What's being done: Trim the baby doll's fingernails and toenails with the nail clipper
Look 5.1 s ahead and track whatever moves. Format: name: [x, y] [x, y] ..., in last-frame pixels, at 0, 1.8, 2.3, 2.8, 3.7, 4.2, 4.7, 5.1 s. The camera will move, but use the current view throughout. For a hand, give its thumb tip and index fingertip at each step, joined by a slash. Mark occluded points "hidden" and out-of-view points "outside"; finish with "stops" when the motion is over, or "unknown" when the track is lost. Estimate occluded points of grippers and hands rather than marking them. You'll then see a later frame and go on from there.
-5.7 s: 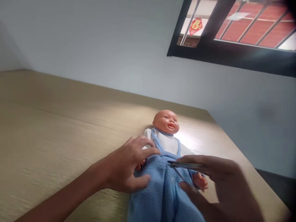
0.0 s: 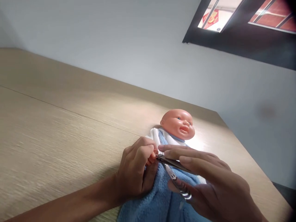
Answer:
metal nail clipper: [172, 170] [168, 173] [170, 177] [167, 177] hidden hidden [173, 158] [174, 167]
baby doll in blue overalls: [166, 173] [163, 180] [162, 178] [161, 179] hidden hidden [161, 173] [163, 178]
right hand: [178, 177]/[174, 164] [177, 179]/[164, 173] [172, 181]/[171, 184] [175, 189]/[167, 187] unknown

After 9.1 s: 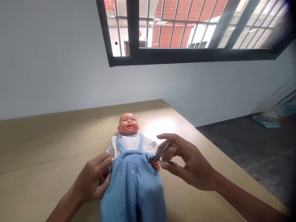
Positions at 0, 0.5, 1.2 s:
metal nail clipper: [162, 155] outside outside
baby doll in blue overalls: [133, 170] outside outside
left hand: [111, 171]/[111, 173] outside outside
right hand: [158, 161]/[155, 139] outside unknown

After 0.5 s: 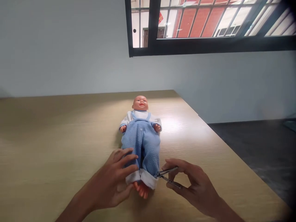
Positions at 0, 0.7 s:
metal nail clipper: [168, 175] [147, 196]
right hand: [166, 179]/[165, 162] [151, 204]/[142, 197]

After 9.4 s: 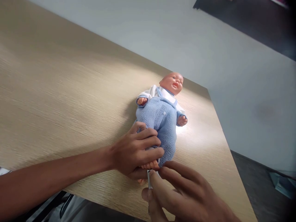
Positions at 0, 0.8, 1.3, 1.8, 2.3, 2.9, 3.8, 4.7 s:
right hand: [151, 188]/[147, 182] [150, 180]/[149, 187] [149, 182]/[144, 183] [150, 184]/[145, 186] [149, 185]/[146, 189] [149, 182]/[147, 190] [149, 183]/[150, 190] [150, 188]/[142, 188]

